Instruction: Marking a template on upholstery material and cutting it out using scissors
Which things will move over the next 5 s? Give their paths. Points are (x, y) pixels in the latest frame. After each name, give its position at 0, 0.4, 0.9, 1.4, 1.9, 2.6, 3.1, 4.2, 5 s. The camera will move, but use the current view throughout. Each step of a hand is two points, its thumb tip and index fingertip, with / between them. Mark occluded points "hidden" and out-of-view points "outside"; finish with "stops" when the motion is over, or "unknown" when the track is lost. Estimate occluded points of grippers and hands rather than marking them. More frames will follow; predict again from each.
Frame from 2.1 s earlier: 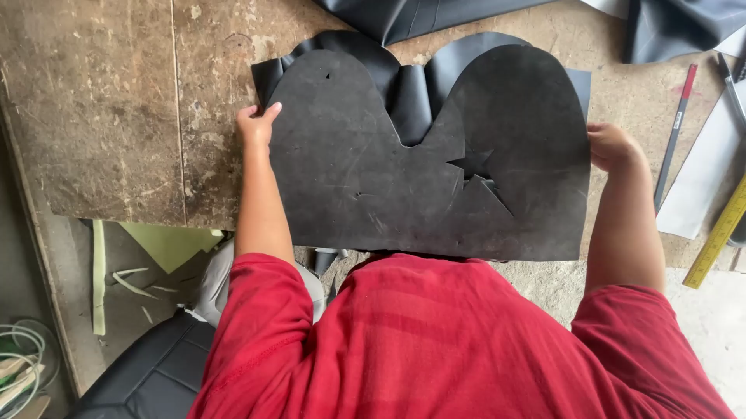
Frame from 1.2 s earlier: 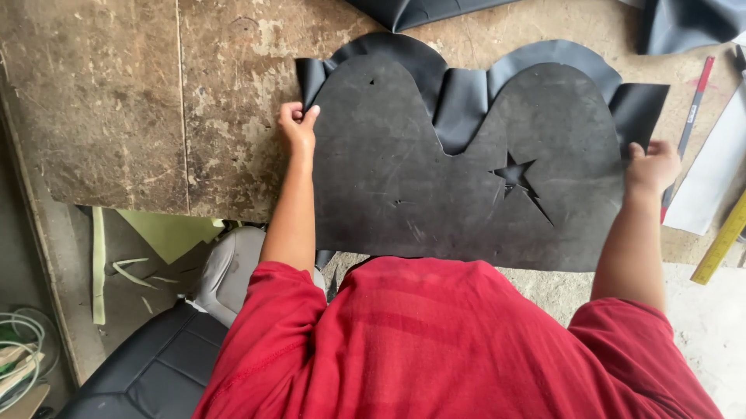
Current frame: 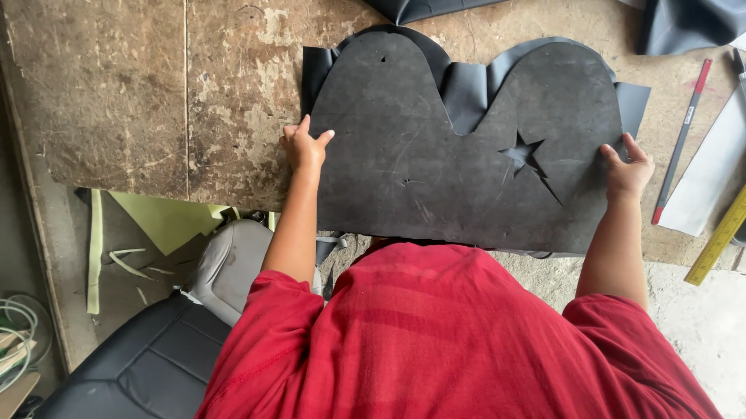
left hand: (330, 131)/(307, 117) (392, 114)/(373, 83) (397, 107)/(377, 65) (395, 115)/(383, 71) (394, 116)/(384, 74) (388, 114)/(377, 73) (389, 115)/(379, 74) (323, 167)/(306, 151) (335, 164)/(321, 142)
right hand: (603, 142)/(625, 133) (604, 137)/(626, 127) (615, 136)/(628, 126) (621, 134)/(629, 126) (614, 136)/(622, 129) (608, 135)/(614, 127) (497, 178)/(529, 146) (494, 181)/(512, 156) (493, 177)/(511, 153)

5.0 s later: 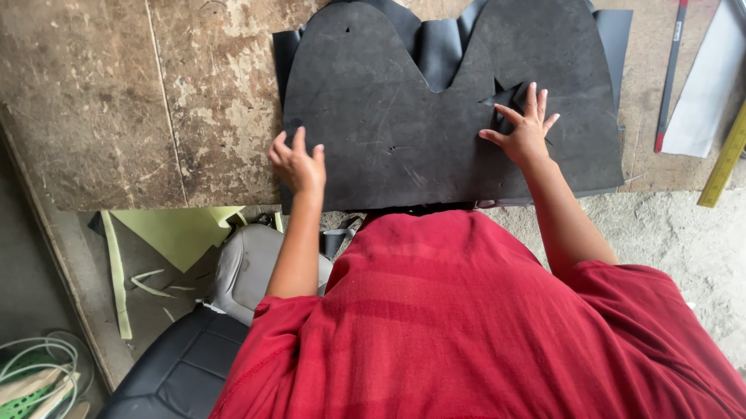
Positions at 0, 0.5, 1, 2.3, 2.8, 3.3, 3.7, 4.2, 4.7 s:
black two-lobed template with star cutout: (443, 121) (443, 121) (443, 121) (443, 121) (443, 121) (433, 136) (441, 133) stops
black and silver pen: hidden hidden hidden hidden (567, 141) (546, 149) (556, 144) stops
left hand: (320, 149)/(302, 129) (439, 176)/(439, 123) (439, 176)/(438, 126) (427, 178)/(430, 121) (420, 184)/(424, 134) (299, 187)/(277, 173) (301, 184)/(275, 172) (289, 182)/(277, 178) (290, 182)/(278, 178)
right hand: (480, 135)/(495, 107) (491, 131)/(504, 103) (570, 152)/(592, 134) unknown

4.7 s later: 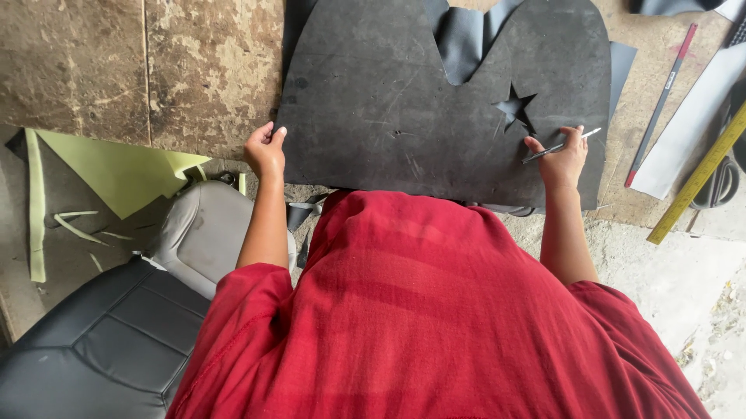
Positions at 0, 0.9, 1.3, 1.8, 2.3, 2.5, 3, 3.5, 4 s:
black and silver pen: (562, 145) (567, 143) (590, 118) (596, 117) (597, 111) (600, 109) stops
left hand: (285, 130)/(272, 123) (280, 130)/(267, 125) (277, 129)/(263, 122) (283, 134)/(271, 127) (282, 128)/(272, 122) (282, 127)/(273, 121) (282, 125)/(274, 122) (373, 118)/(353, 68) (372, 116)/(354, 66)
right hand: (524, 137)/(563, 127) (530, 138)/(564, 131) (550, 116)/(593, 103) (557, 111)/(598, 99) (562, 104)/(596, 97) (561, 104)/(597, 96) (559, 103)/(595, 95) stops

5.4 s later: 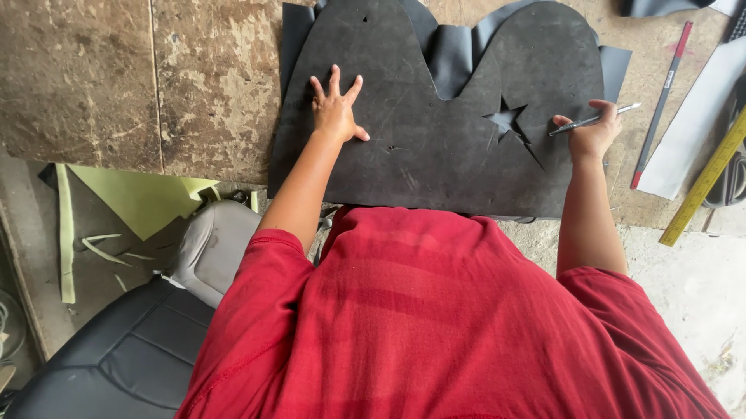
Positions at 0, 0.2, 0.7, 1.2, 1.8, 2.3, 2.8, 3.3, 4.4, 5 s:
black two-lobed template with star cutout: (444, 128) (444, 128) (443, 127) (429, 130) stops
black and silver pen: (594, 119) (593, 118) (589, 115) (545, 70) (441, 66) (278, 77) (307, 19) outside outside outside
left hand: (367, 138)/(359, 77) (367, 138)/(359, 76) (368, 137)/(362, 73) (376, 129)/(363, 72) (373, 135)/(367, 70) (376, 132)/(367, 90) (366, 140)/(366, 72) (372, 73)/(379, 70) (353, 99)/(355, 54) (352, 99)/(355, 53)
right hand: (555, 116)/(591, 102) (554, 116)/(588, 102) (553, 114)/(585, 99) (511, 89)/(537, 46) (423, 51)/(424, 49) (263, 83)/(276, 91) (293, 26)/(297, 35) outside/(303, 3) outside outside

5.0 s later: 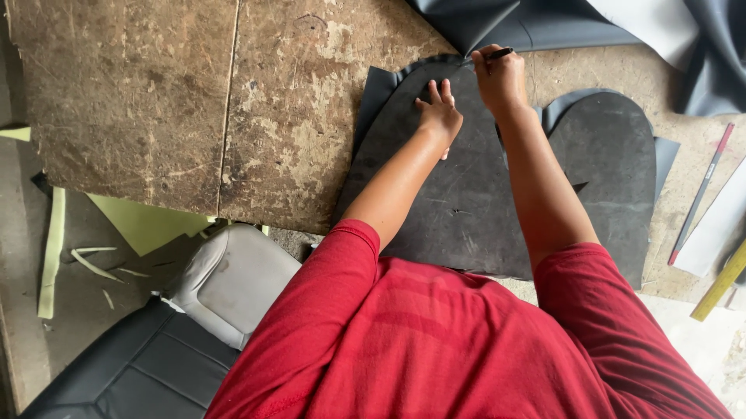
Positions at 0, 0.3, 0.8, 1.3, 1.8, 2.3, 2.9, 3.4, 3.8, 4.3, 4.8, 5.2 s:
black and silver pen: (487, 57) (523, 118) (540, 172) (560, 171) (554, 152) (563, 148) (601, 115) (642, 86) (666, 93) (668, 97) (688, 128) (700, 166)
left hand: (438, 157)/(444, 112) (442, 160)/(452, 100) (440, 155)/(452, 92) (521, 181)/(522, 177) (535, 223)/(539, 192) (522, 220)/(547, 176) (549, 197)/(555, 172) (570, 175)/(578, 157) (555, 170)/(571, 159) (554, 170)/(567, 159) (555, 171)/(563, 160) (561, 167)/(557, 161)
right hand: (476, 51)/(474, 58) (509, 107)/(507, 117) (529, 165)/(527, 166) (548, 167)/(548, 168) (540, 151)/(542, 151) (551, 149)/(554, 154) (587, 117)/(592, 127) (630, 85)/(628, 91) (655, 90)/(652, 101) (656, 92)/(652, 97) (681, 119)/(674, 124) (690, 157)/(687, 159)

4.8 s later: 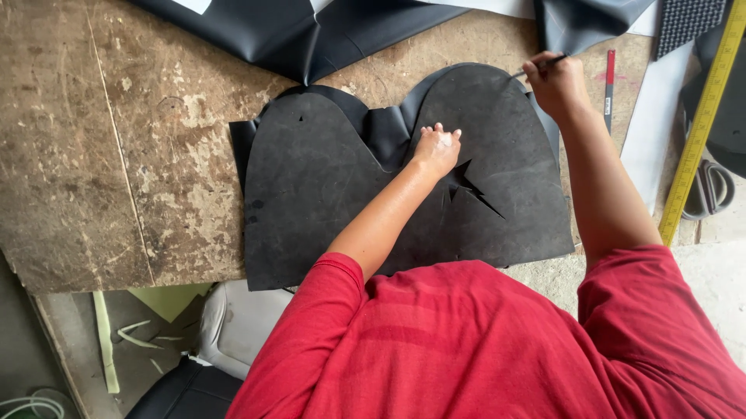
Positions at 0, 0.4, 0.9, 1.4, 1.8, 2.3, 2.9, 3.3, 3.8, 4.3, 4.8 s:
black two-lobed template with star cutout: (395, 199) (395, 199) (395, 199) (395, 199) (386, 192) (427, 117) (663, 79) (663, 110) stops
black and silver pen: (539, 66) (563, 99) (591, 174) (592, 173) (568, 188) (627, 179) (710, 167) (531, 103) (504, 75) (482, 72) (324, 91)
left hand: (447, 146)/(457, 132) (453, 140)/(451, 134) (451, 139)/(448, 135) (451, 145)/(452, 130) (416, 152)/(418, 126) (221, 201)/(205, 190) (270, 179)/(248, 174) (267, 183)/(247, 177) (267, 185)/(247, 180) (267, 186)/(248, 181) (274, 185)/(251, 179)
right hand: (525, 60)/(526, 67) (548, 94)/(549, 96) (574, 165)/(575, 169) (574, 165)/(575, 176) (556, 173)/(559, 183) (715, 97)/(707, 86) (725, 156)/(696, 152) (495, 80)/(510, 87) (477, 79)/(477, 78) (452, 61)/(452, 60) (302, 102)/(302, 102)

